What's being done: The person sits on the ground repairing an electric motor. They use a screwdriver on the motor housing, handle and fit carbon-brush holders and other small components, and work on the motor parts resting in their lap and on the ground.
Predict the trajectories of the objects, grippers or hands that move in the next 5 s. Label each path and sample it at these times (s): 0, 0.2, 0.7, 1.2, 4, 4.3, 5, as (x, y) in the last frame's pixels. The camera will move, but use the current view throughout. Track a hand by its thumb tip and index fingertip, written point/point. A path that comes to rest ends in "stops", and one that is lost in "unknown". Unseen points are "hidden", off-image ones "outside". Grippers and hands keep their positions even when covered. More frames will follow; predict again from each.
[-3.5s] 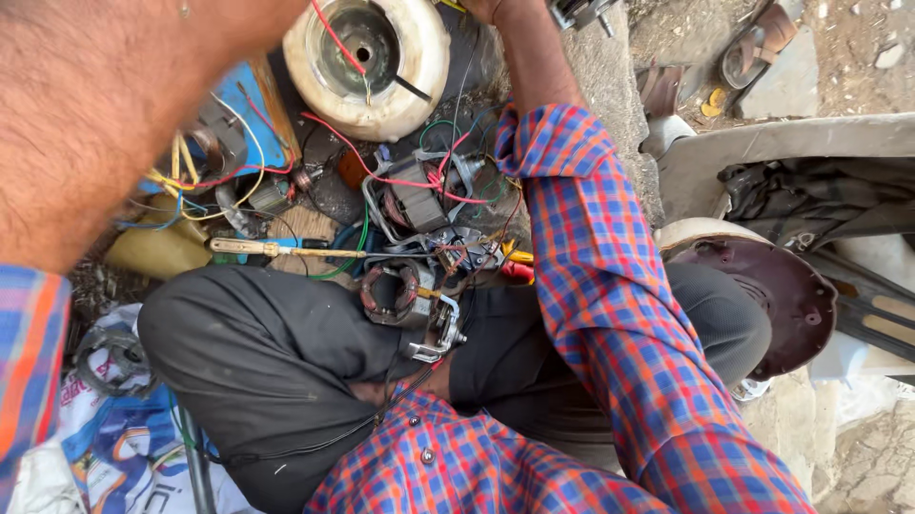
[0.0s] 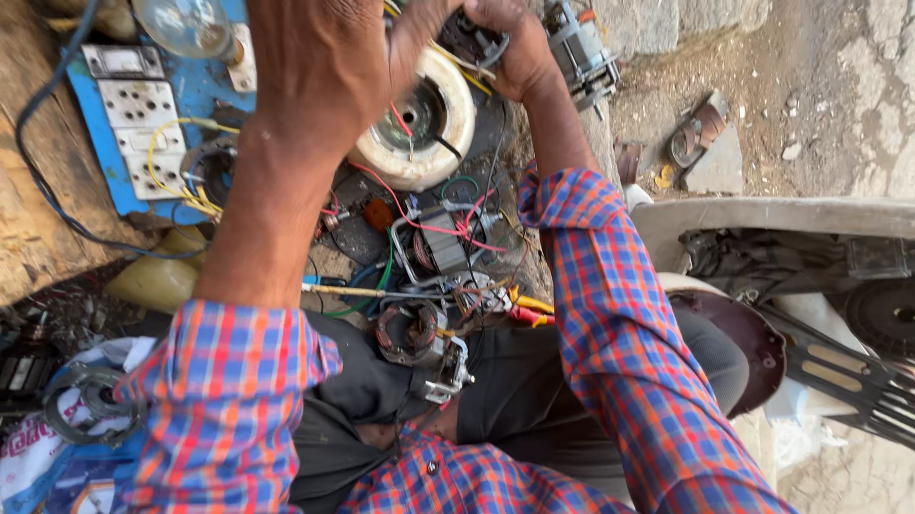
green-handled screwdriver with yellow shaft: hidden hidden hidden (340, 15) (318, 47) stops
electric motor with red and yellow wires: (466, 34) (466, 38) (459, 25) (466, 37) hidden (465, 38) (462, 6)
metal motor end bracket: (486, 44) (485, 46) (481, 43) (486, 53) hidden (476, 43) (497, 7)

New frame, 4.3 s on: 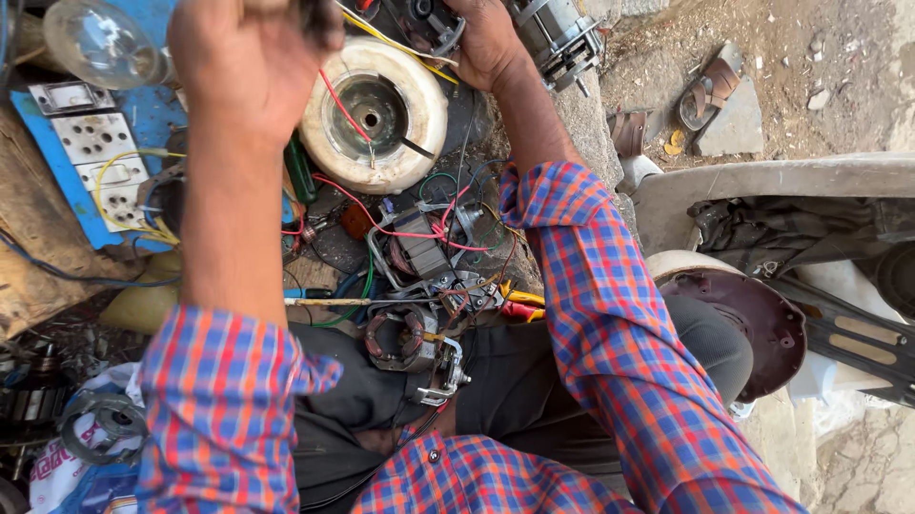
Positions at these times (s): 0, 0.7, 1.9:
electric motor with red and yellow wires: (425, 20) outside (425, 14)
metal motor end bracket: (437, 24) outside (426, 1)
left hand: outside (323, 92)/(326, 87) outside
right hand: outside outside (429, 10)/outside

